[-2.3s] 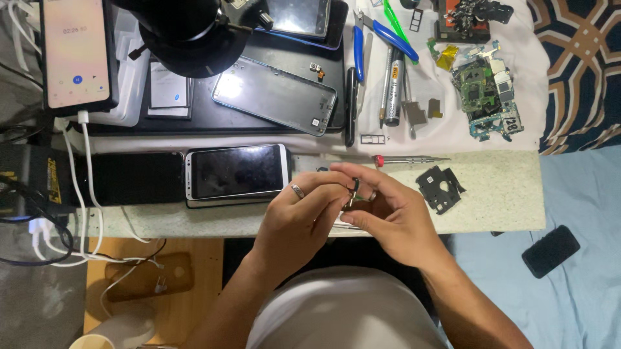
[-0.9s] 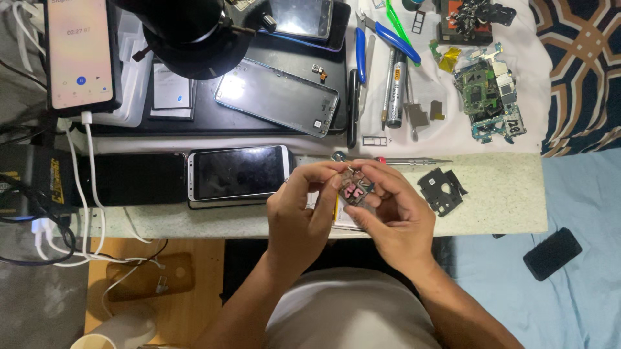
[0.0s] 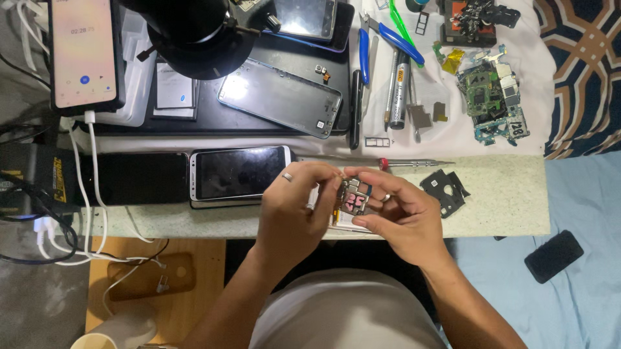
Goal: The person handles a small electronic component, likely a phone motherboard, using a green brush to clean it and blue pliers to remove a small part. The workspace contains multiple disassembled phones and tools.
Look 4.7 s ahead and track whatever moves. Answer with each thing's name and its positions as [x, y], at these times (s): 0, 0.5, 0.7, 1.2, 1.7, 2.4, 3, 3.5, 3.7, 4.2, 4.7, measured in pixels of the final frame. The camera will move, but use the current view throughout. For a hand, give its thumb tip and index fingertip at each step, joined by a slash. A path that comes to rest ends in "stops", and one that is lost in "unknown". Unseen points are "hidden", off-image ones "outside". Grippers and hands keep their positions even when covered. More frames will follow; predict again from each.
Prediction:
small phone motherboard: [353, 195] [355, 194] [358, 191] [359, 189] [358, 186] [367, 181] [363, 184] [364, 180] [364, 176] [361, 175] [356, 177]
small copper foil piece: hidden hidden [364, 196] [427, 130] [425, 114] stops
left hand: [335, 178]/[332, 178] [345, 189]/[348, 176] [360, 199]/[351, 191] [352, 194]/[351, 175] [347, 204]/[348, 182] [363, 203]/[356, 189] [364, 207]/[354, 173] [357, 200]/[355, 177] [356, 198]/[355, 177] [358, 187]/[355, 176] [357, 189]/[349, 186]
right hand: [360, 219]/[363, 175] [366, 215]/[367, 175] [370, 214]/[370, 180] [427, 132]/[428, 122] [424, 139]/[425, 134] [373, 190]/[374, 164] [372, 193]/[371, 162] [367, 202]/[371, 155] [370, 199]/[375, 151] [367, 200]/[376, 161] [361, 201]/[373, 165]

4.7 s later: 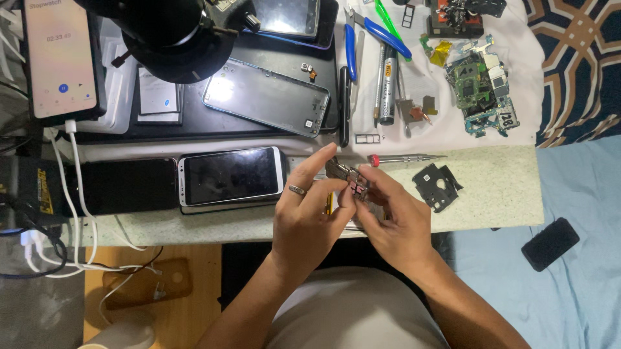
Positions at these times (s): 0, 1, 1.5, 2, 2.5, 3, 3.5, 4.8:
left hand: [351, 191]/[343, 187] [345, 192]/[338, 190] [351, 190]/[342, 189] [339, 192]/[332, 190] [345, 194]/[330, 177] [333, 187]/[329, 174] [331, 192]/[332, 175] [332, 195]/[333, 179]
right hand: [356, 202]/[367, 166] [358, 206]/[358, 164] [359, 206]/[362, 164] [356, 211]/[356, 168] [356, 209]/[355, 168] [359, 199]/[349, 173] [356, 193]/[349, 185] [349, 193]/[344, 190]

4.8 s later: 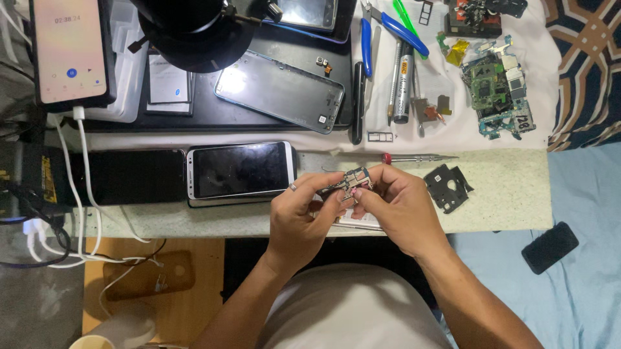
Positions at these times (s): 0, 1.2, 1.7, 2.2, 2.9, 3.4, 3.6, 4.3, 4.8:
left hand: [341, 192]/[342, 175] [335, 187]/[334, 172] [338, 192]/[331, 167] [339, 192]/[335, 171] [341, 196]/[335, 176] [334, 189]/[329, 170] [334, 189]/[329, 169] [342, 195]/[345, 178] [337, 193]/[329, 159]
right hand: [356, 190]/[351, 187] [459, 177]/[451, 171] [372, 190]/[363, 170] [366, 182]/[357, 172] [362, 182]/[358, 176] [403, 173]/[401, 161] [448, 176]/[444, 166] [371, 202]/[365, 182] [371, 196]/[364, 177]

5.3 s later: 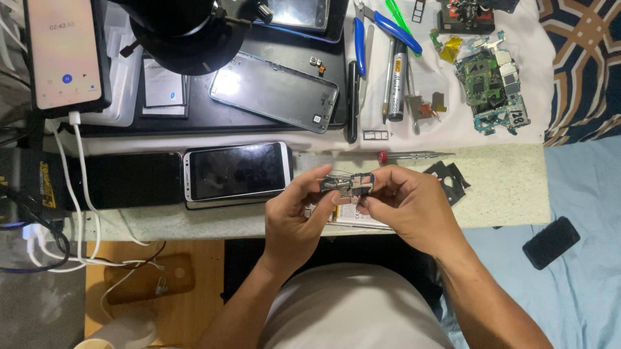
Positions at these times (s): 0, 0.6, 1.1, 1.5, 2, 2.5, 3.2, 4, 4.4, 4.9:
small phone motherboard: [348, 185] [349, 185] [345, 183] [343, 179] [338, 182] [335, 174] [333, 175] [353, 146] [352, 134] [347, 149]
green brush: [398, 15] [398, 15] [398, 15] [398, 15] [398, 15] outside [377, 147] [396, 147] [406, 131] [404, 138]
left hand: [334, 196]/[329, 169] [336, 195]/[332, 171] [329, 191]/[325, 172] [332, 195]/[321, 182] [333, 194]/[329, 184] [337, 189]/[328, 160] [328, 188]/[325, 161] [348, 161]/[348, 130] [348, 149]/[344, 119] [341, 163]/[340, 131]
right hand: [364, 201]/[361, 190] [365, 191]/[363, 190] [450, 170]/[448, 163] [437, 175]/[438, 166] [436, 150]/[433, 135] [400, 13]/[405, 6] [422, 139]/[389, 130] [424, 158]/[390, 141] [422, 142]/[404, 125] [414, 140]/[396, 130]

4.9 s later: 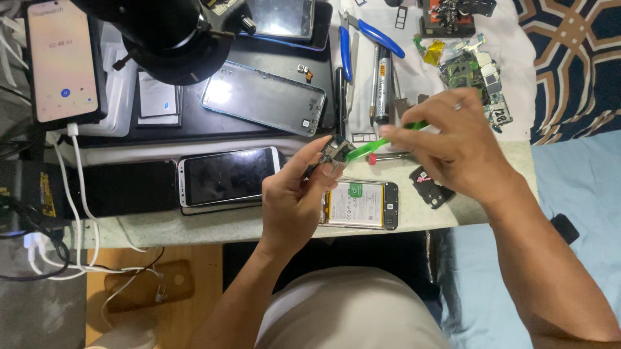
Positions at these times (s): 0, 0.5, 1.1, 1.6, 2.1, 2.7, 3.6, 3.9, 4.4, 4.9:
small phone motherboard: [335, 153] [333, 152] [334, 155] [328, 157] [311, 163] [314, 170] [305, 171] [305, 172] [303, 175] [298, 166]
green brush: [384, 141] [375, 146] [369, 155] [367, 156] [392, 153] [399, 176] stops
blue-handled pliers: [360, 37] [360, 37] [360, 37] [360, 37] [360, 37] [360, 37] [372, 26] [423, 72] [357, 207] [335, 189]
left hand: [330, 167]/[328, 137] [331, 165]/[329, 139] [328, 168]/[327, 141] [323, 168]/[324, 140] [307, 171]/[296, 144] [316, 188]/[295, 150] [303, 180]/[286, 153] [300, 175]/[290, 149] [302, 175]/[286, 159] [305, 169]/[296, 153]
right hand: [400, 143]/[380, 134] [401, 153]/[376, 139] [389, 162]/[369, 152] [389, 159]/[366, 152] [405, 165]/[404, 146] [378, 153]/[379, 148] [409, 25]/[392, 20] [431, 71]/[427, 70] [383, 232]/[371, 205] [340, 212]/[354, 165]

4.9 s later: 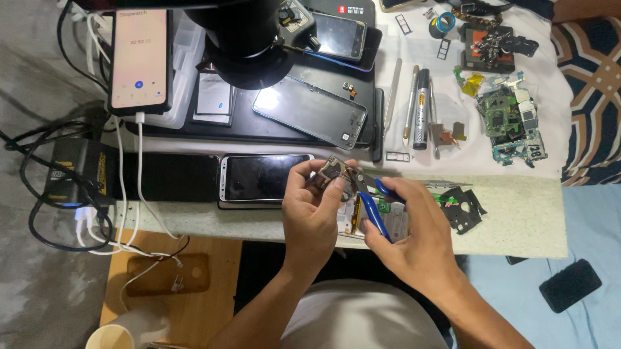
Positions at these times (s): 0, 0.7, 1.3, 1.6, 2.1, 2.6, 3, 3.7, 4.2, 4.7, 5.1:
small phone motherboard: [332, 175] [338, 161] [336, 157] [337, 159] [336, 159] [337, 159] [341, 162] [340, 157] [345, 158] [342, 164] [338, 166]
blue-handled pliers: [374, 199] [362, 186] [363, 186] [365, 187] [366, 187] [368, 195] [376, 191] [376, 193] [374, 192] [380, 188] [454, 184]
left hand: [339, 179]/[331, 164] [331, 167]/[328, 140] [333, 167]/[331, 138] [334, 167]/[332, 141] [331, 166]/[328, 140] [324, 169]/[325, 141] [331, 171]/[333, 143] [330, 170]/[330, 141] [336, 173]/[335, 143] [330, 171]/[331, 144] [330, 172]/[328, 144]
right hand: [369, 224]/[388, 179] [355, 211]/[374, 165] [355, 210]/[373, 165] [356, 208]/[371, 168] [359, 207]/[374, 170] [360, 220]/[375, 177] [367, 209]/[376, 175] [368, 216]/[380, 178] [366, 213]/[377, 176] [384, 199]/[373, 180] [469, 196]/[458, 189]

